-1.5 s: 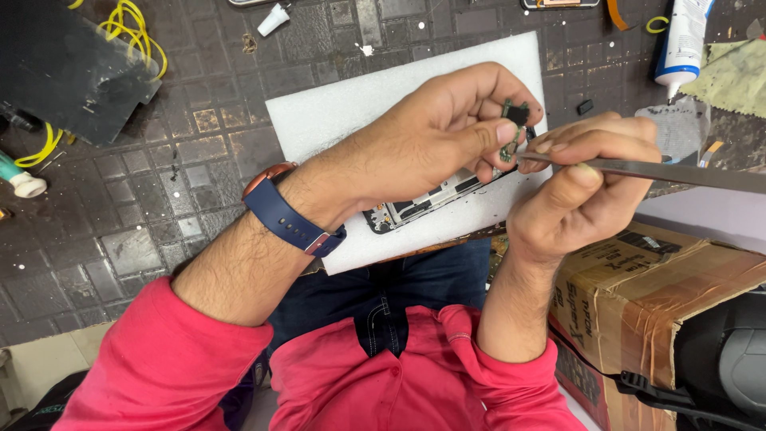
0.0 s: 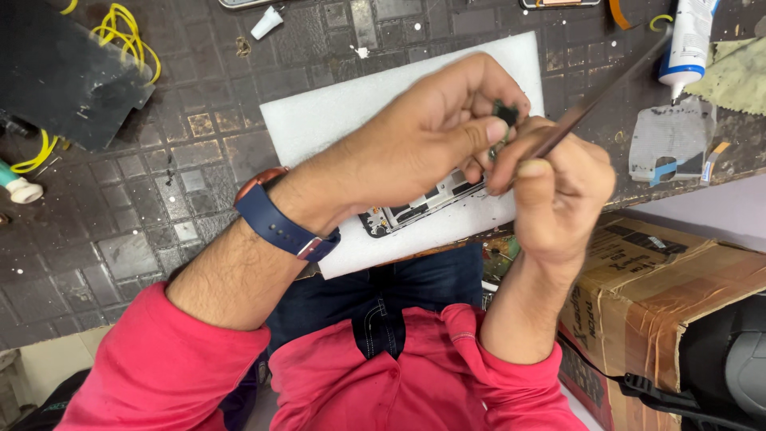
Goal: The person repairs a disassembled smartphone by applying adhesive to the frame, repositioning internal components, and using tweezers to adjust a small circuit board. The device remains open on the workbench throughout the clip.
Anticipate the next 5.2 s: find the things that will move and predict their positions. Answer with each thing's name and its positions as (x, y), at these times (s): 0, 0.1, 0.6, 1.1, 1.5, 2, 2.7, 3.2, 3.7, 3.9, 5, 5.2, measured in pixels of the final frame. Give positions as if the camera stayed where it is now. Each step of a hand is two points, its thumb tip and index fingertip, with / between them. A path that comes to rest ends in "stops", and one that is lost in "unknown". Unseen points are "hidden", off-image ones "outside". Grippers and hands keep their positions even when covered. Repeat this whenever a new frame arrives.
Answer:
small green circuit board: (503, 127) (506, 137) (507, 137) (506, 137) (515, 134) (520, 110) (539, 123) (543, 127) (536, 124) (538, 127) (526, 125) (506, 123)
metal tweezers: (589, 103) (665, 116) (651, 145) (647, 156) (668, 148) (689, 110) (668, 70) (578, 30) (577, 17) stops
left hand: (502, 140)/(521, 131) (508, 139)/(528, 127) (509, 134)/(529, 122) (509, 136)/(527, 124) (515, 135)/(524, 117) (507, 112)/(517, 83) (516, 128)/(537, 82) (520, 135)/(541, 84) (513, 128)/(533, 85) (520, 128)/(536, 94) (442, 37)/(470, 52) outside/(408, 39)
right hand: (553, 172)/(521, 173) (584, 177)/(547, 169) (604, 171)/(570, 143) (583, 173)/(550, 148) (657, 172)/(597, 157) (671, 119)/(677, 77) (614, 96)/(661, 58) (604, 92)/(657, 63) (542, 128)/(585, 137) (531, 138)/(562, 145) (527, 137)/(566, 128) (521, 129)/(546, 128)

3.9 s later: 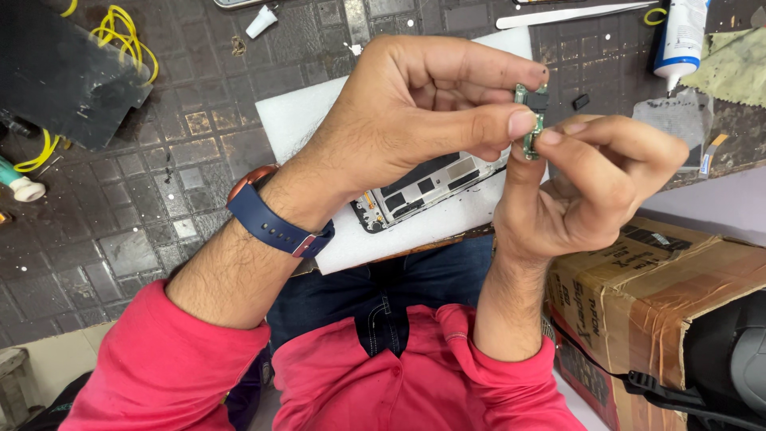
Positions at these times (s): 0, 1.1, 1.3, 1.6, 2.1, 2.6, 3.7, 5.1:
small green circuit board: (533, 120) (522, 119) (502, 118) (496, 141) (393, 197) (357, 198) stops
left hand: (513, 120)/(530, 87) (433, 29)/(463, 45) outside/(402, 33) outside/(328, 11) outside/(320, 10) outside/(326, 24) outside/(332, 22) outside/(337, 23)
right hand: (525, 131)/(556, 138) (523, 131)/(562, 122) (517, 123)/(542, 122) (511, 137)/(549, 119) (404, 198)/(402, 179) (365, 195)/(357, 176) (368, 194)/(354, 177) (357, 200)/(359, 185)

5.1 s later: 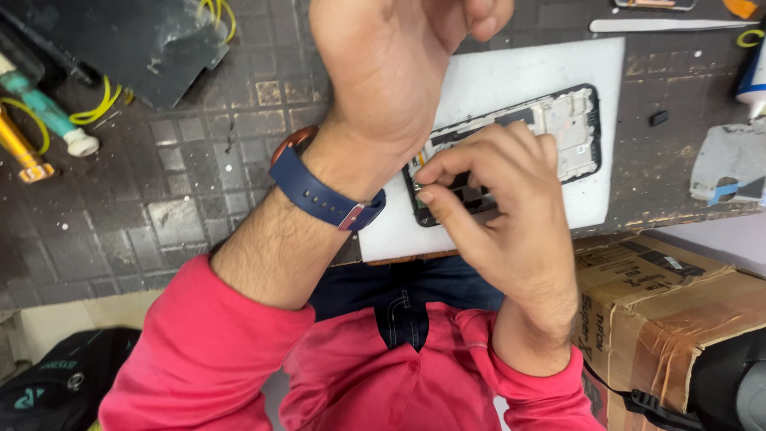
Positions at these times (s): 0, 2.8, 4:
small green circuit board: (421, 192) hidden (522, 117)
open smartphone frame: (500, 153) (500, 153) (508, 178)
left hand: outside (540, 138)/(513, 67) (490, 149)/(507, 128)
right hand: (421, 192)/(428, 176) (478, 212)/(553, 163) (554, 175)/(595, 113)

